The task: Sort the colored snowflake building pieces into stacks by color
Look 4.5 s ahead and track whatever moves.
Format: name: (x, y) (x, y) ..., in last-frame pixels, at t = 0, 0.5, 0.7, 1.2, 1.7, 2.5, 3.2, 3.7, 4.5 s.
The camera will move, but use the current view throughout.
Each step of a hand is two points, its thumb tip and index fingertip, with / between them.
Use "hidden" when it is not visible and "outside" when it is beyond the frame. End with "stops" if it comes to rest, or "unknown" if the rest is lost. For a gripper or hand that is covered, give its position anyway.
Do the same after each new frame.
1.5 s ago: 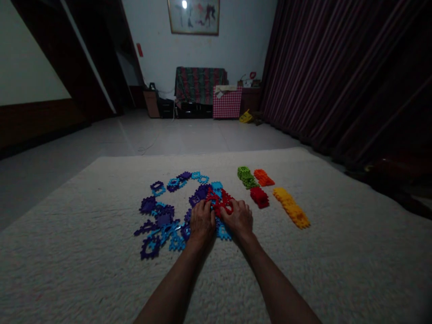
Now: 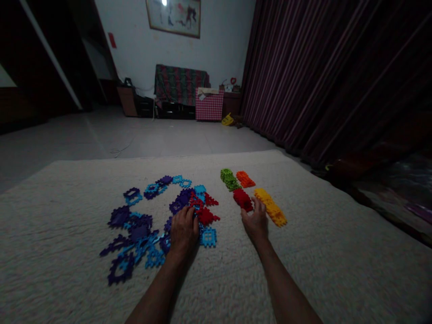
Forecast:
red solid square piece: (205, 216) (205, 215) (205, 215) (209, 210) (219, 213) (249, 206) stops
red cut-out snowflake piece: (196, 204) (196, 204) (196, 204) (196, 204) (196, 204) (196, 204) (196, 204) (202, 209) (206, 214)
right hand: (245, 208)/(252, 198) (209, 221)/(207, 209) (202, 221)/(204, 208) (210, 214)/(210, 204) (216, 214)/(216, 207) (245, 207)/(251, 197) (220, 220)/(214, 211) (206, 219)/(203, 205) (205, 221)/(207, 201)

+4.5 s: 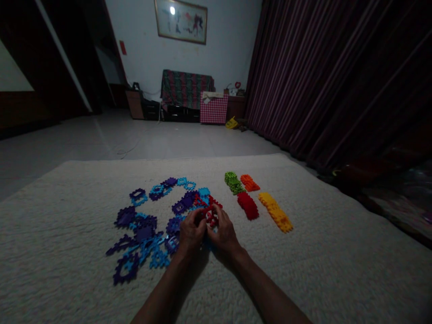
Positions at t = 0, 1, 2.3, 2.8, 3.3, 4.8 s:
red cut-out snowflake piece: (210, 217) (254, 214) (253, 217) (253, 217) hidden hidden
red triangle piece: (213, 220) (213, 220) (216, 218) (220, 222) (223, 221) (257, 220)
left hand: (204, 218)/(205, 210) (196, 217)/(201, 213) (190, 220)/(193, 218) (190, 221)/(194, 217) (207, 242)/(209, 231) (203, 248)/(208, 240)
right hand: (208, 224)/(211, 204) (249, 217)/(261, 203) (216, 220)/(217, 217) (228, 228)/(217, 214) (226, 227)/(223, 216) (253, 219)/(260, 212)

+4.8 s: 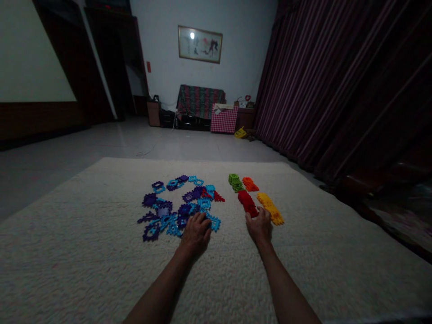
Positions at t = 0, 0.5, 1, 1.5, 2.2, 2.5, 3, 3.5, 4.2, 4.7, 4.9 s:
red triangle piece: (218, 197) (218, 197) (222, 202) (225, 207) (241, 207) (253, 214) (249, 214) hidden hidden hidden hidden
red toothed snowflake piece: (205, 193) (205, 193) (205, 193) (205, 193) (205, 193) (205, 193) (205, 193) (206, 193) (226, 216) (237, 216) (242, 216)
left hand: (207, 228)/(211, 223) (202, 226)/(207, 225) (202, 226)/(207, 223) (202, 226)/(207, 224) (202, 225)/(207, 224) (201, 225)/(207, 224) stops
right hand: (250, 212)/(257, 207) (223, 207)/(222, 197) (226, 202)/(221, 199) (222, 208)/(228, 204) (235, 211)/(242, 202) (248, 215)/(256, 208) (244, 213)/(247, 204) (207, 196)/(206, 193) (226, 218)/(227, 217) unknown

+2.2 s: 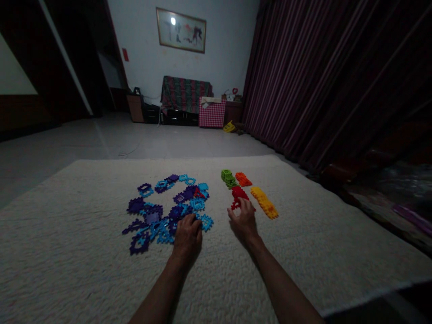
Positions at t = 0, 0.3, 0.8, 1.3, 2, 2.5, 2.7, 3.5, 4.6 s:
red triangle piece: (236, 204) (249, 211) (245, 211) hidden hidden hidden hidden hidden hidden
red toothed snowflake piece: (198, 193) (198, 193) (198, 193) (198, 193) (221, 215) (233, 215) (238, 215) hidden hidden
left hand: (197, 227)/(202, 225) (196, 228)/(202, 226) (195, 227)/(200, 224) (194, 227)/(198, 223) (193, 227)/(198, 223) (193, 227)/(198, 223) (193, 227)/(198, 223) (194, 228)/(198, 224) (200, 201)/(203, 196)
right hand: (230, 209)/(236, 199) (243, 211)/(251, 204) (239, 210)/(242, 201) (200, 196)/(198, 192) (221, 217)/(222, 215) unknown

